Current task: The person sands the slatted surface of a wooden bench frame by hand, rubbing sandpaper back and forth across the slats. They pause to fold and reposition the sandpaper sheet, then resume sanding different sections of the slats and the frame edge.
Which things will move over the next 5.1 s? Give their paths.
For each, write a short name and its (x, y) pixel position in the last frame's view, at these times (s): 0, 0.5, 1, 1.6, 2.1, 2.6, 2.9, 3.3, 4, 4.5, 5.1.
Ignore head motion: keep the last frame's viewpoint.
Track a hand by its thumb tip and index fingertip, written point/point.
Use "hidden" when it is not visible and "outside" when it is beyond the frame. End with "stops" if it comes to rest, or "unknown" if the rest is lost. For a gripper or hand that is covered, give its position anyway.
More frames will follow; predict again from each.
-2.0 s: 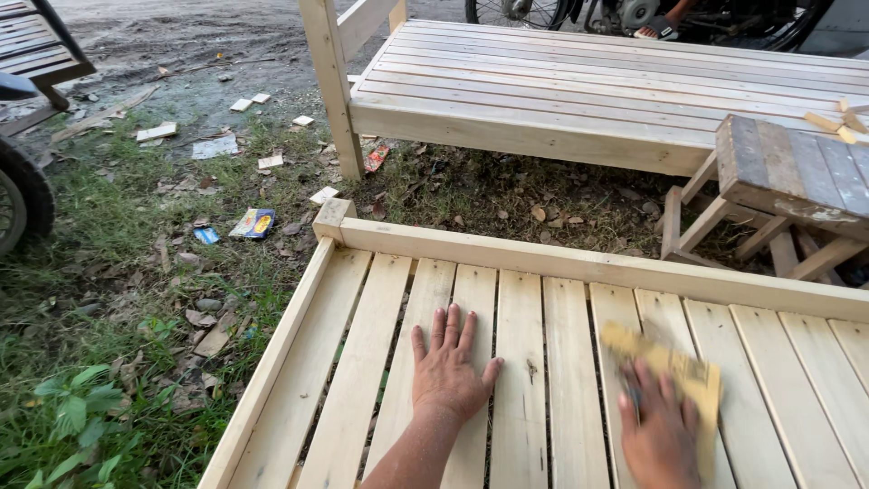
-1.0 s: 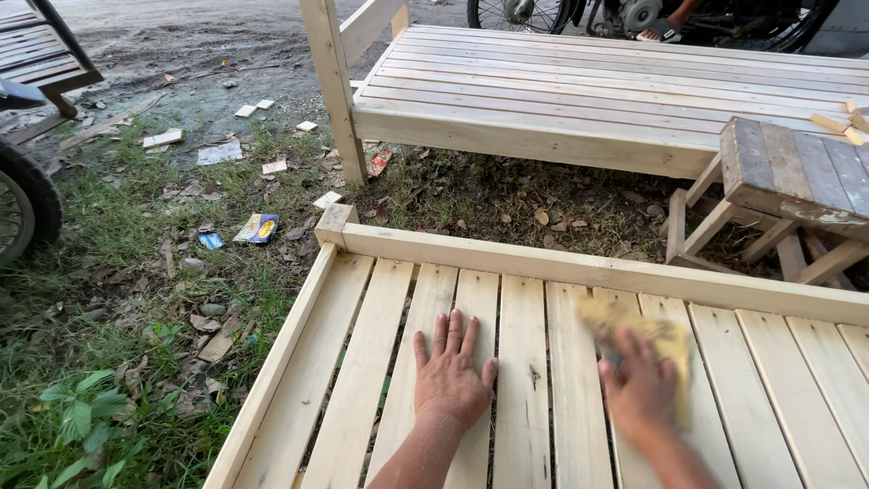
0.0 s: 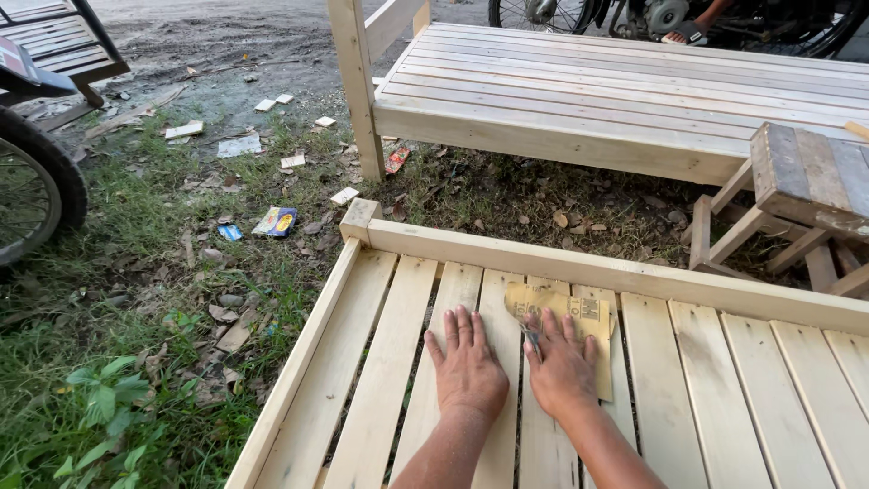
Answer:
yellow-backed sandpaper sheet: (563, 330) (525, 317) (497, 306) (496, 305) (493, 305) (496, 309) (504, 368) (533, 369) (550, 328) (532, 351) (504, 319)
left hand: (486, 349)/(470, 311) (435, 341)/(424, 305) (427, 342)/(423, 306) (427, 342)/(422, 305) (428, 345)/(422, 304) (428, 344)/(420, 305) (427, 339)/(421, 305) (432, 337)/(422, 303) (442, 331)/(422, 294) (442, 332)/(425, 295) (430, 327)/(424, 294)
right hand: (528, 348)/(530, 312) (496, 336)/(494, 307) (467, 320)/(469, 294) (461, 320)/(465, 295) (462, 319)/(462, 293) (464, 328)/(464, 300) (475, 392)/(470, 355) (499, 395)/(497, 357) (522, 344)/(522, 311) (507, 373)/(504, 337) (476, 340)/(474, 308)

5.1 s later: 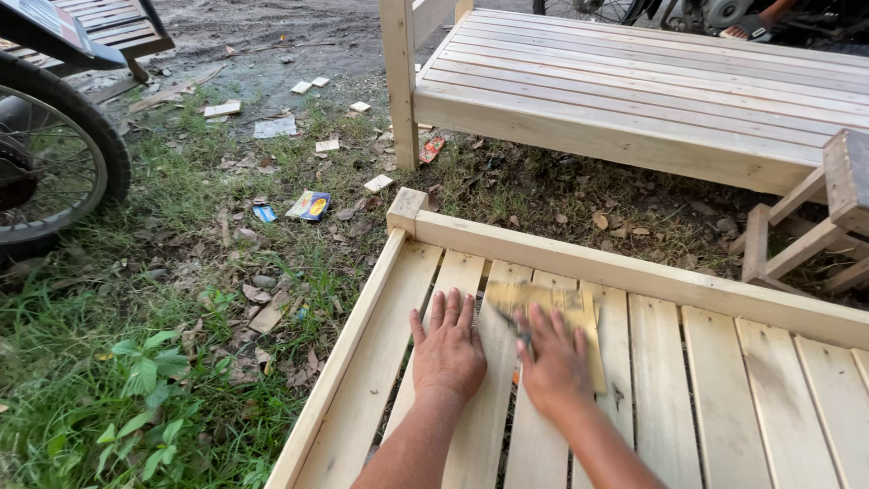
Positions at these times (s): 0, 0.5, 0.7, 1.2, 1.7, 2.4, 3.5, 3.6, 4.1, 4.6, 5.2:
yellow-backed sandpaper sheet: (549, 325) (538, 318) (535, 339) (527, 328) (507, 320) (514, 392) (514, 372) (516, 346) (527, 354) (522, 384) (516, 364)
left hand: (473, 328)/(466, 293) (467, 332)/(465, 295) (464, 339)/(463, 295) (454, 321)/(458, 300) (443, 313)/(442, 292) (438, 309)/(440, 291) (446, 306)/(445, 289) (449, 308)/(447, 290) (454, 308)/(455, 293) (451, 307)/(452, 293) (443, 304)/(445, 290)
right hand: (518, 344)/(517, 311) (512, 334)/(511, 303) (504, 360)/(505, 323) (499, 362)/(494, 316) (486, 353)/(477, 311) (483, 434)/(473, 377) (479, 401)/(473, 365) (493, 381)/(483, 336) (498, 376)/(497, 336) (490, 424)/(479, 372) (492, 398)/(481, 353)

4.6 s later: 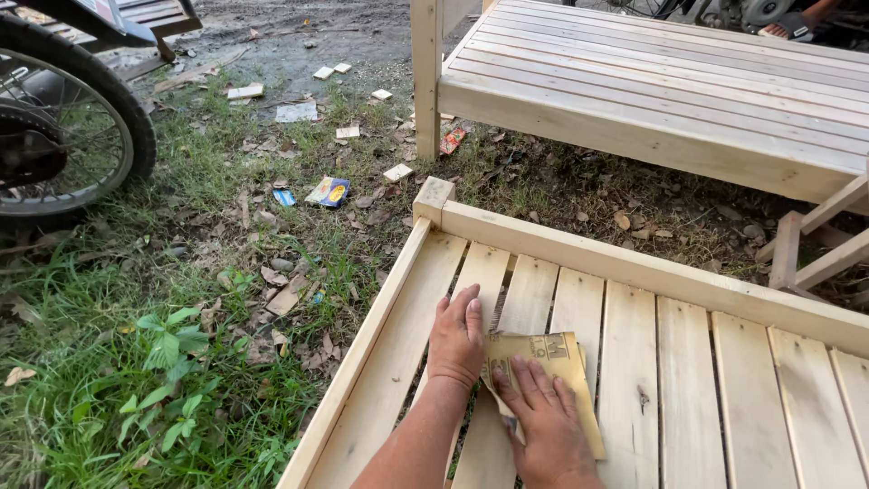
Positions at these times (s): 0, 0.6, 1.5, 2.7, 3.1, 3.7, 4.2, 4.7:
yellow-backed sandpaper sheet: (542, 382) (537, 362) (545, 393) (653, 326) (734, 350) (661, 339) (636, 335) (757, 377)
left hand: (474, 301)/(475, 287) (466, 298)/(468, 283) (471, 299)/(473, 287) (478, 302)/(481, 293) (481, 304)/(482, 293) (481, 303)/(483, 294) (481, 304)/(482, 295) (515, 329)/(495, 286)
right hand: (507, 420)/(499, 368) (511, 394)/(502, 349) (531, 442)/(507, 379) (639, 346)/(622, 314) (700, 369)/(705, 340) (642, 363)/(628, 332) (609, 357)/(609, 326) (709, 375)/(729, 352)

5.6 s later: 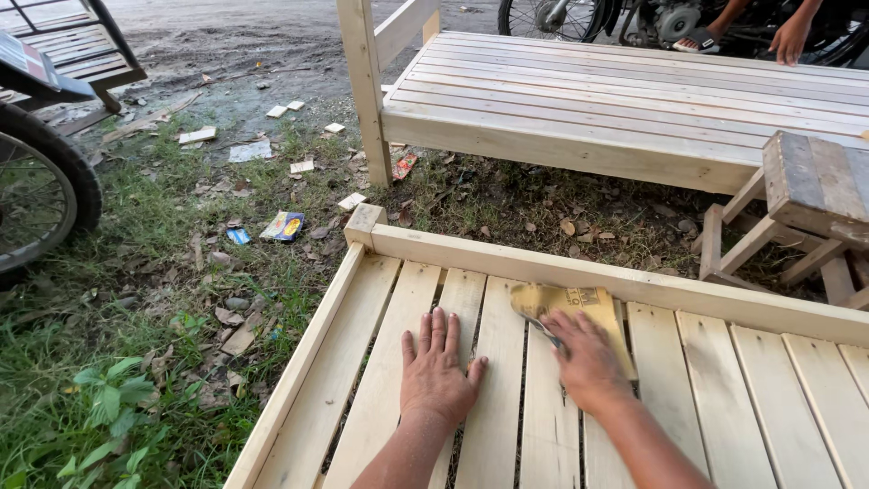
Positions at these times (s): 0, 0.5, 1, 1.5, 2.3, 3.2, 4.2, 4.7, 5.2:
yellow-backed sandpaper sheet: (576, 326) (626, 337) (782, 373) (647, 346) (735, 368) (529, 329) (537, 366) (541, 341) (610, 358)
left hand: (482, 357)/(450, 313) (481, 356)/(450, 312) (481, 357)/(453, 313) (481, 351)/(454, 309) (480, 350)/(454, 309) (473, 346)/(448, 305) stops
right hand: (564, 346)/(550, 319) (605, 343)/(595, 331) (729, 373)/(740, 356) (636, 373)/(621, 332) (680, 357)/(694, 336) (502, 352)/(497, 322) (508, 404)/(503, 346) (511, 359)/(509, 322) (580, 384)/(575, 335)

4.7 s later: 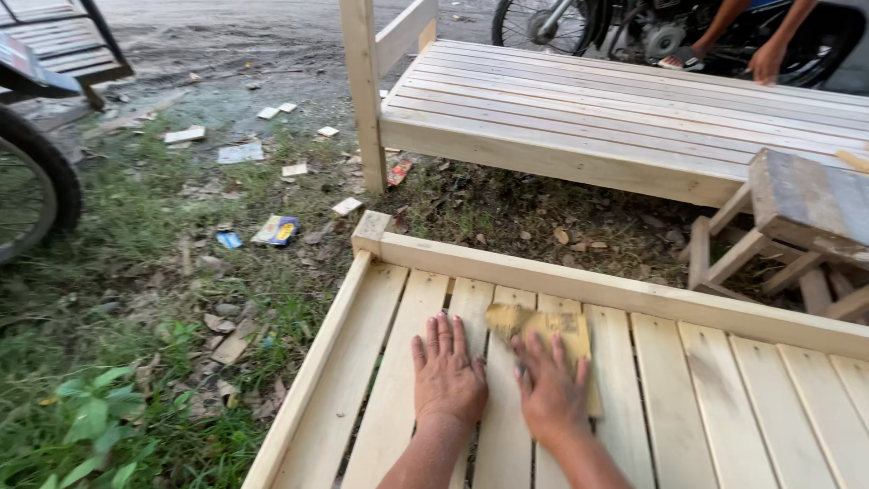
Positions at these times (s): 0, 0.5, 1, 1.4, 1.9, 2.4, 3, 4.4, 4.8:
yellow-backed sandpaper sheet: (546, 352) (612, 368) (559, 337) (738, 371) (571, 332) (594, 340) (559, 330) (506, 345) (501, 350)
left hand: (477, 355)/(452, 315) (479, 350)/(452, 312) (481, 348)/(453, 310) (480, 349)/(453, 311) (476, 344)/(454, 308) (474, 344)/(454, 308) (475, 344)/(454, 308) (455, 353)/(438, 316) (433, 352)/(438, 319)
right hand: (516, 369)/(513, 333) (583, 394)/(578, 345) (537, 347)/(536, 324) (710, 380)/(702, 352) (579, 358)/(553, 336) (583, 360)/(574, 332) (538, 345)/(535, 321) (488, 385)/(484, 333) (485, 386)/(475, 340)

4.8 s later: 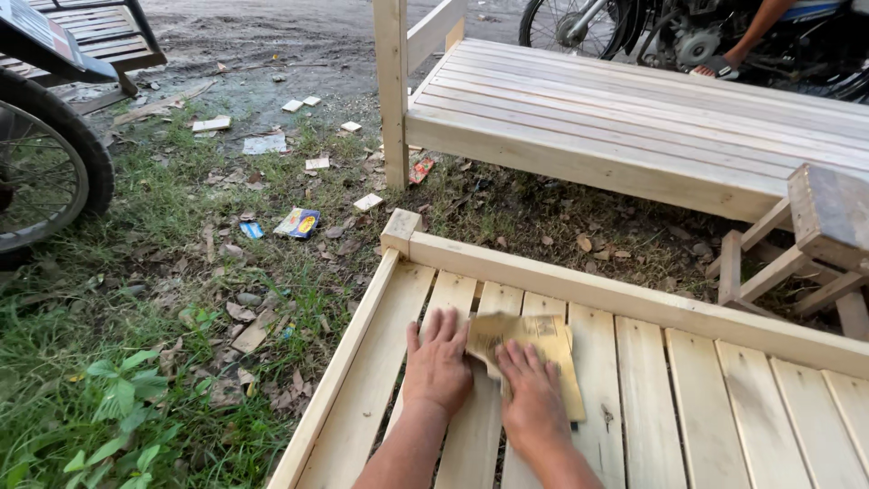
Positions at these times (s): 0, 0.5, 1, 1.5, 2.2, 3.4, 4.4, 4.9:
yellow-backed sandpaper sheet: (527, 359) (527, 369) (591, 271) (567, 257) (530, 284) (370, 356) (391, 368) (418, 336)
left hand: (457, 356)/(463, 322) (458, 341)/(455, 311) (463, 339)/(457, 310) (459, 345)/(456, 313) (484, 317)/(482, 304) (409, 386)/(416, 357) (430, 394)/(449, 365) (455, 379)/(467, 336)
right hand: (509, 394)/(500, 346) (504, 385)/(507, 351) (566, 292)/(574, 262) (561, 265)/(565, 289) (553, 275)/(534, 271) (522, 378)/(536, 343) stops

